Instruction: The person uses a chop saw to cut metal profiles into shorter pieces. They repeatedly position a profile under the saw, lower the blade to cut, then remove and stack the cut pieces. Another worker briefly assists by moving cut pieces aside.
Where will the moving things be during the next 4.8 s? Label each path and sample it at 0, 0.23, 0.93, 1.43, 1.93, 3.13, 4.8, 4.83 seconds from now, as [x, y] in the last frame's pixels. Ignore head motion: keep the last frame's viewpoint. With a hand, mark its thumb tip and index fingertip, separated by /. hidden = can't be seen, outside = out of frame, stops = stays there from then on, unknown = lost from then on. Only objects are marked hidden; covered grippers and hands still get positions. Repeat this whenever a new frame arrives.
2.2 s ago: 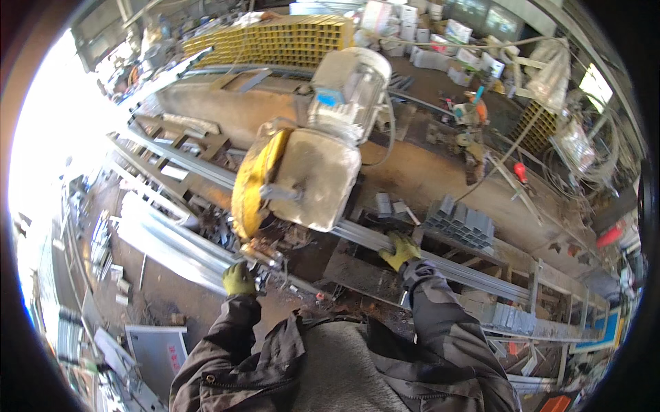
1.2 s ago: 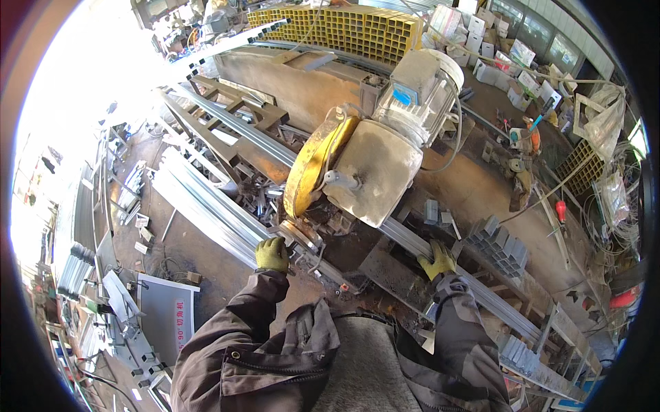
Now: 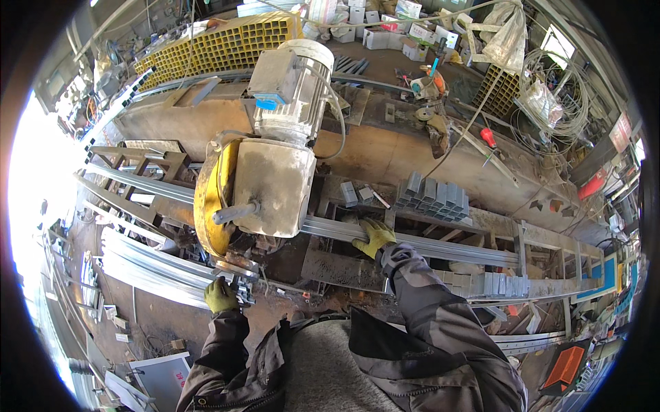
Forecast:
short cut bundle of galvanized steel profiles: [402, 242] [402, 241] [400, 240] [401, 240] [397, 241] [390, 242] [521, 378] [509, 388]
left hand: [225, 282]/[222, 278] [224, 280]/[222, 277] [226, 283]/[223, 277] [226, 283]/[224, 277] [229, 284]/[225, 278] [314, 256]/[318, 240] [422, 304]/[446, 290] [420, 317]/[447, 302]
right hand: [354, 243]/[362, 219] [354, 242]/[362, 217] [356, 242]/[364, 219] [356, 242]/[363, 218] [356, 243]/[364, 220] [354, 247]/[361, 221] [479, 357]/[500, 342] [474, 371]/[496, 350]

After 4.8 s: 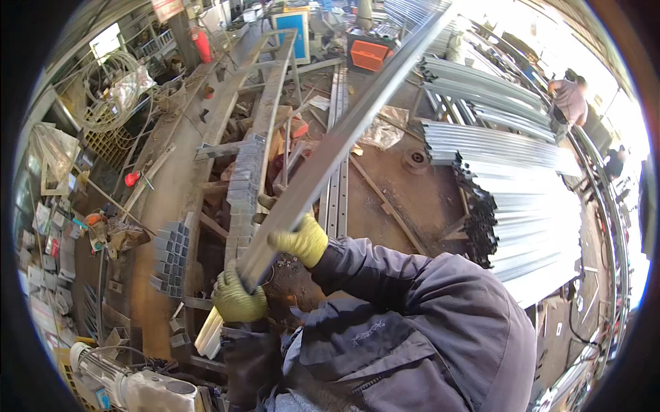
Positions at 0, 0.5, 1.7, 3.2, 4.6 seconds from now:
short cut bundle of galvanized steel profiles: [328, 154] [464, 248] [519, 272] hidden hidden
left hand: [253, 282]/[231, 259] [284, 333]/[258, 298] [456, 265]/[454, 263] outside outside
right hand: [281, 230]/[276, 191] [437, 261]/[431, 243] [530, 261]/[525, 261] [311, 326]/[293, 322] [278, 347]/[254, 335]

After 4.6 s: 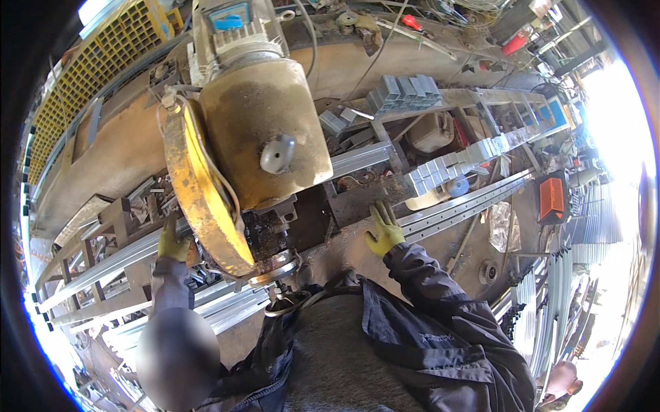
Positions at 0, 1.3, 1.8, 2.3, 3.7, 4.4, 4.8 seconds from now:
long bundle of galvanized steel profiles: [170, 239] [322, 168] [373, 147] [365, 150] [340, 160] [289, 183] [263, 190]
metal vise handwheel: [286, 303] hidden hidden hidden hidden hidden [279, 287]
left hand: [187, 233]/[175, 208] [359, 172]/[353, 147] [403, 158]/[412, 133] [398, 157]/[407, 142] [385, 164]/[393, 140] [362, 179]/[337, 154] [298, 288]/[286, 276]
right hand: [368, 233]/[374, 205] [417, 234]/[413, 228] [428, 234]/[425, 230] [447, 195]/[458, 178] [445, 198]/[455, 180] [447, 194]/[458, 178] [430, 217]/[429, 204]

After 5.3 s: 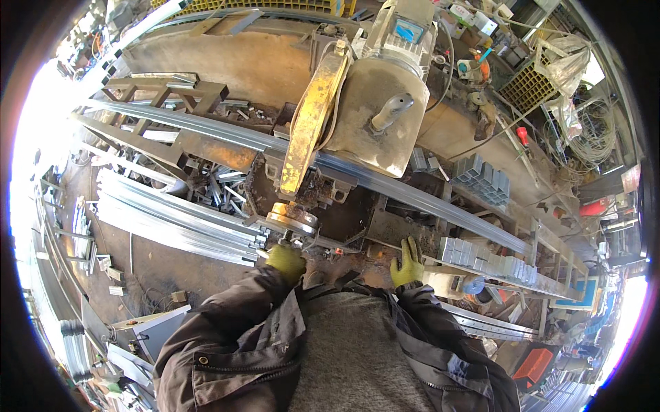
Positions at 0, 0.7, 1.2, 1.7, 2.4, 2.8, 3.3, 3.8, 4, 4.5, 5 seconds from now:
metal vise handwheel: [284, 244] [289, 247] [288, 247] [277, 250] [272, 237] [277, 241] stops
left hand: [298, 273]/[298, 266] [313, 267]/[311, 263] [315, 270]/[310, 264] [307, 257]/[297, 257] [275, 237]/[270, 227] [282, 239]/[281, 234] stops

